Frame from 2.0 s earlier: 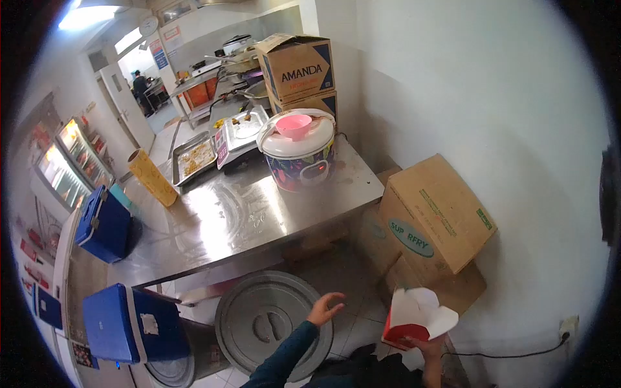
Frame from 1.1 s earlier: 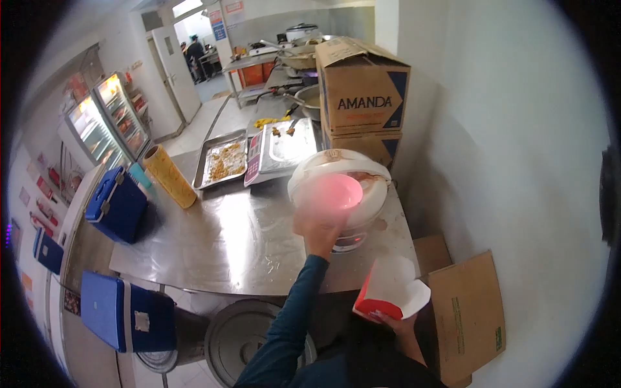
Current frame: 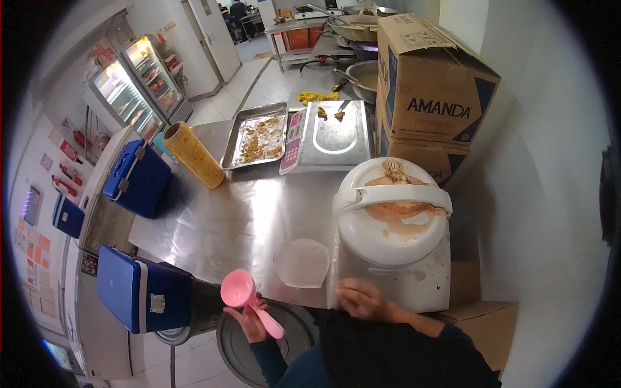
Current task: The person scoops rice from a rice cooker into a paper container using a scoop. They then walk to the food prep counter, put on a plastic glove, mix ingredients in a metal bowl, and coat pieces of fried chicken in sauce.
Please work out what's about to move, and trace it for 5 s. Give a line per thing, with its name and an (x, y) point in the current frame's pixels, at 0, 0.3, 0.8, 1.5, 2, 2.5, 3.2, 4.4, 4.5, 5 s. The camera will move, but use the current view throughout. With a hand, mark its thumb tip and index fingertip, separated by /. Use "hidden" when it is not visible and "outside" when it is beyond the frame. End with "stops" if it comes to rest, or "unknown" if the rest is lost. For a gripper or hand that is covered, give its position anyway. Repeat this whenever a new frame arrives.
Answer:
pink plastic scoop: (241, 291) (216, 267) (246, 242) (393, 190) (397, 216) (390, 171) (391, 222) (394, 217) (382, 213) (405, 212)
white rice cooker lid: (391, 210) (392, 211) (485, 174) (492, 174) stops
left hand: (229, 303)/(251, 290) (231, 272)/(237, 254) (268, 259)/(270, 242) (381, 194)/(393, 168) (372, 205)/(393, 194) (377, 157)/(390, 146) (356, 224)/(378, 208) (365, 223)/(393, 212) (352, 216)/(372, 202) (385, 217)/(407, 199)
right hand: (341, 304)/(340, 287) (362, 203)/(348, 194) (514, 165)/(518, 149) (497, 233)/(502, 228) (437, 269)/(444, 262) (414, 268)/(445, 249) (403, 267)/(444, 245) stops

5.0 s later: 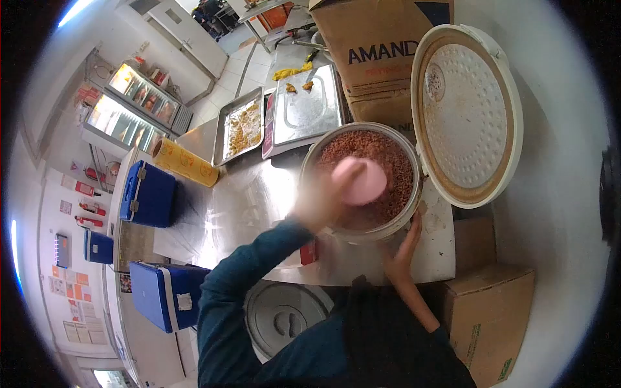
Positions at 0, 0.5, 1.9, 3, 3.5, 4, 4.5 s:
red and white paper container: (304, 253) (304, 253) (304, 253) (323, 268) (393, 251) (374, 214) (390, 229)
pink plastic scoop: (357, 181) (330, 168) (354, 176) (332, 175) (322, 166) (322, 156) (335, 182)
left hand: (338, 189)/(358, 166) (309, 175)/(316, 146) (344, 201)/(355, 170) (313, 196)/(326, 182) (299, 195)/(308, 185) (276, 186)/(288, 149) (242, 196)/(257, 167)

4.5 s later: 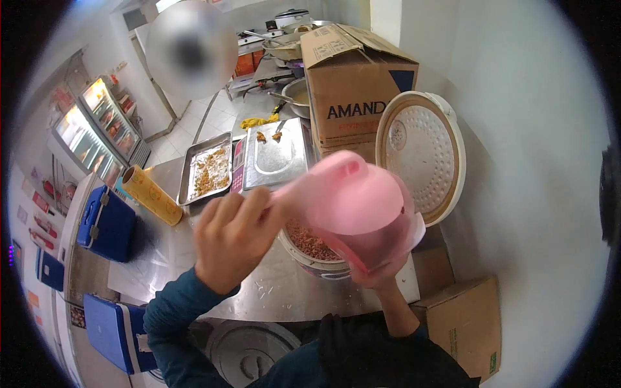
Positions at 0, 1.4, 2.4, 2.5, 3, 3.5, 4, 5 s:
red and white paper container: (378, 238) (250, 285) (250, 285) (250, 285) (250, 285) (258, 289) outside hidden
pink plastic scoop: (354, 194) (236, 212) (363, 245) (363, 245) (361, 249) (358, 250) (358, 250) hidden
white rice cooker lid: (422, 155) (422, 155) (422, 155) (422, 155) (327, 214) (322, 222) (322, 222) hidden
left hand: (270, 209)/(301, 181) (251, 264)/(248, 245) (271, 248)/(260, 230) (243, 255)/(229, 242) (293, 219)/(276, 201) (247, 295)/(241, 284) outside unknown
right hand: (349, 260)/(407, 212) (432, 216)/(459, 207) (348, 258)/(387, 240) (348, 258)/(374, 238) (342, 254)/(367, 239) (268, 312)/(275, 268) outside/(212, 373) unknown

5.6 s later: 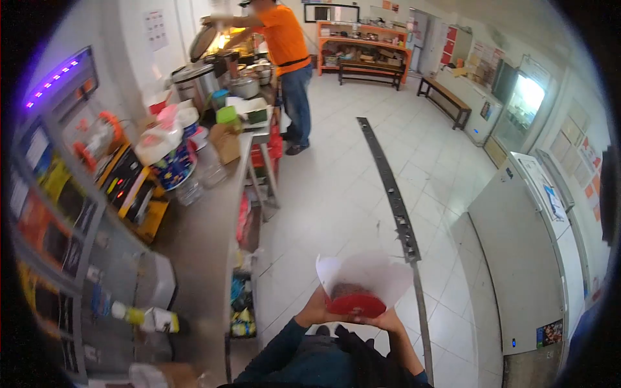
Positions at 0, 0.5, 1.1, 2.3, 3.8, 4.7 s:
red and white paper container: (361, 287) (410, 137) (385, 79) (346, 42) (274, 49) (274, 43)
clear plastic glove: hidden hidden hidden (316, 29) (258, 67) (267, 42)
left hand: (354, 318)/(351, 279) (409, 155)/(403, 136) (385, 77)/(378, 71) (346, 42)/(342, 39) (264, 59)/(264, 61) (272, 38)/(271, 37)
right hand: (354, 323)/(361, 289) (411, 154)/(406, 152) (389, 96)/(387, 94) (347, 49)/(346, 49) (278, 49)/(275, 48) (272, 39)/(271, 38)

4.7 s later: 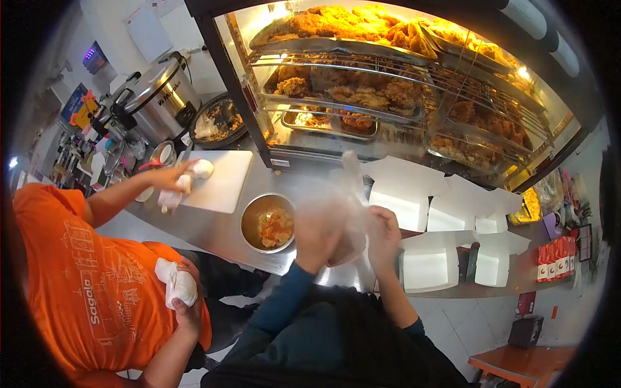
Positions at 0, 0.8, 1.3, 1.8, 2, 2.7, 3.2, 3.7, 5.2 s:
red and white paper container: (349, 247) (349, 247) (349, 247) (349, 247) (349, 247) (349, 247) (325, 236) (310, 257) (267, 214)
metal mixing bowl: (269, 223) (269, 223) (269, 223) (269, 223) (269, 223) (269, 223) (271, 222) (264, 225) (235, 232)
clear plastic glove: (351, 194) (344, 196) (342, 190) (312, 183) (295, 194) (297, 225) hidden hidden hidden
sauced fried chicken pieces: (275, 227) (275, 227) (275, 227) (275, 227) (275, 227) (275, 227) (274, 226) (268, 228) (236, 232)
left hand: (338, 216)/(331, 208) (315, 208)/(313, 196) (322, 194)/(318, 185) (286, 206)/(286, 202) (275, 224)/(277, 220) (270, 292)/(272, 287) (246, 204)/(234, 187) (235, 225)/(239, 225) (204, 222)/(208, 221)
right hand: (367, 225)/(379, 211) (343, 206)/(348, 209) (348, 205)/(349, 200) (301, 187)/(301, 174) (317, 197)/(302, 179) (340, 240)/(357, 186) (346, 246)/(372, 247) (322, 274)/(333, 272) (211, 226)/(209, 210)

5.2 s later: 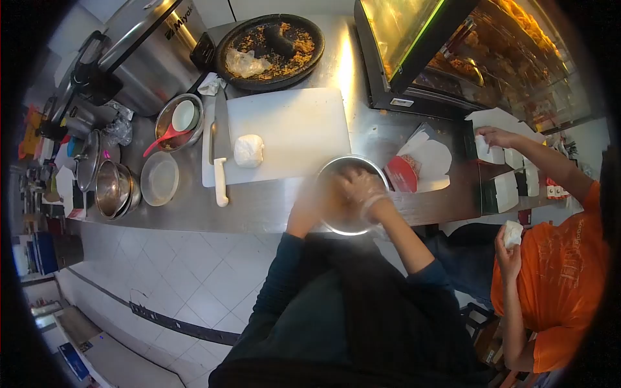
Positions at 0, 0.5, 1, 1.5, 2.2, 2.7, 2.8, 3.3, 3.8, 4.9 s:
sauced fried chicken pieces: (344, 195) (344, 193) (343, 191) (344, 188) (346, 189) (336, 188) (335, 188) (337, 187) (346, 185) (333, 188)
white wrapped rice ball: (248, 150) (248, 150) (248, 150) (248, 150) (248, 150) (249, 149) (247, 147) (282, 147) stops
left hand: (320, 197)/(318, 193) (324, 195)/(320, 186) (328, 192)/(326, 190) (324, 191)/(322, 188) (324, 191)/(323, 192) (263, 157)/(242, 149) (255, 153)/(229, 138) (275, 192)/(273, 177) (330, 207)/(325, 185) (322, 205)/(322, 186)
right hand: (351, 199)/(339, 179) (345, 197)/(341, 181) (340, 196)/(340, 184) (350, 194)/(338, 170) (350, 205)/(337, 177) (331, 205)/(329, 183) (330, 207)/(328, 185) (331, 211)/(325, 189) (351, 194)/(342, 178) (341, 205)/(336, 193)

